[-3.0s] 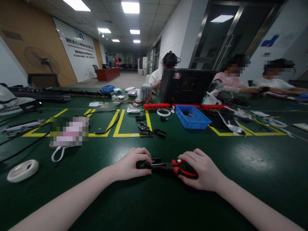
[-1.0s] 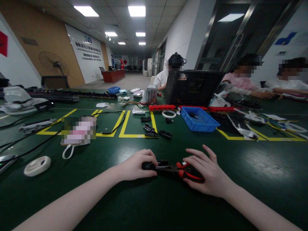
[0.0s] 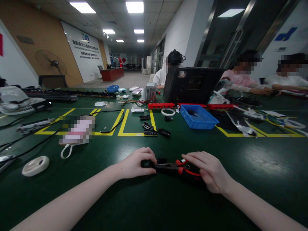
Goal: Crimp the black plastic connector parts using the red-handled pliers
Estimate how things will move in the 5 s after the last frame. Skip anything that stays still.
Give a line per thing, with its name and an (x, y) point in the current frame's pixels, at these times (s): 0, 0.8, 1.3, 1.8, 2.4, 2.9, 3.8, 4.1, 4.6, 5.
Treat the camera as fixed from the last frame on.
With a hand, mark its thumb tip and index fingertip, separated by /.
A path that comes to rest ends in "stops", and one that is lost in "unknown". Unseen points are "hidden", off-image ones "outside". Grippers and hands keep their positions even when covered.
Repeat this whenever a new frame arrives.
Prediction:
right hand: (197, 169)/(182, 157) (184, 177)/(178, 155) (183, 172)/(180, 158) (184, 173)/(181, 160) (185, 174)/(181, 160) (182, 176)/(178, 163) (185, 175)/(181, 159) (183, 176)/(178, 160) (186, 176)/(182, 162) (184, 176)/(180, 163)

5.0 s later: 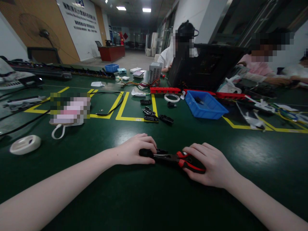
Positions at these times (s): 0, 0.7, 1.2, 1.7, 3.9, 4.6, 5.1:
black plastic connector part: (149, 153) (149, 153) (149, 153) (149, 153) (155, 155) stops
right hand: (185, 165)/(183, 151) (186, 165)/(181, 152) (187, 165)/(183, 151) (190, 161)/(187, 146) (184, 166)/(180, 152) stops

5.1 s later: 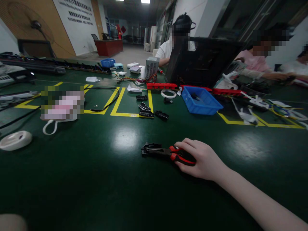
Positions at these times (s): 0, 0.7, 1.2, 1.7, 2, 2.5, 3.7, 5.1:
black plastic connector part: (149, 149) (149, 149) (145, 150) stops

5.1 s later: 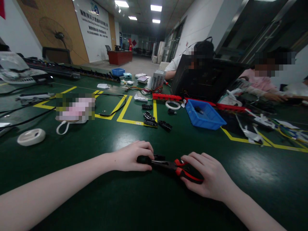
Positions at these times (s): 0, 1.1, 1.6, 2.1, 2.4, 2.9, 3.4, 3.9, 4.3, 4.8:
left hand: (151, 169)/(153, 163) (150, 168)/(152, 161) (151, 164)/(153, 162) (150, 159)/(153, 162) (150, 162)/(153, 162) (150, 160)/(153, 162) (149, 159)/(152, 162) (150, 168)/(153, 162) stops

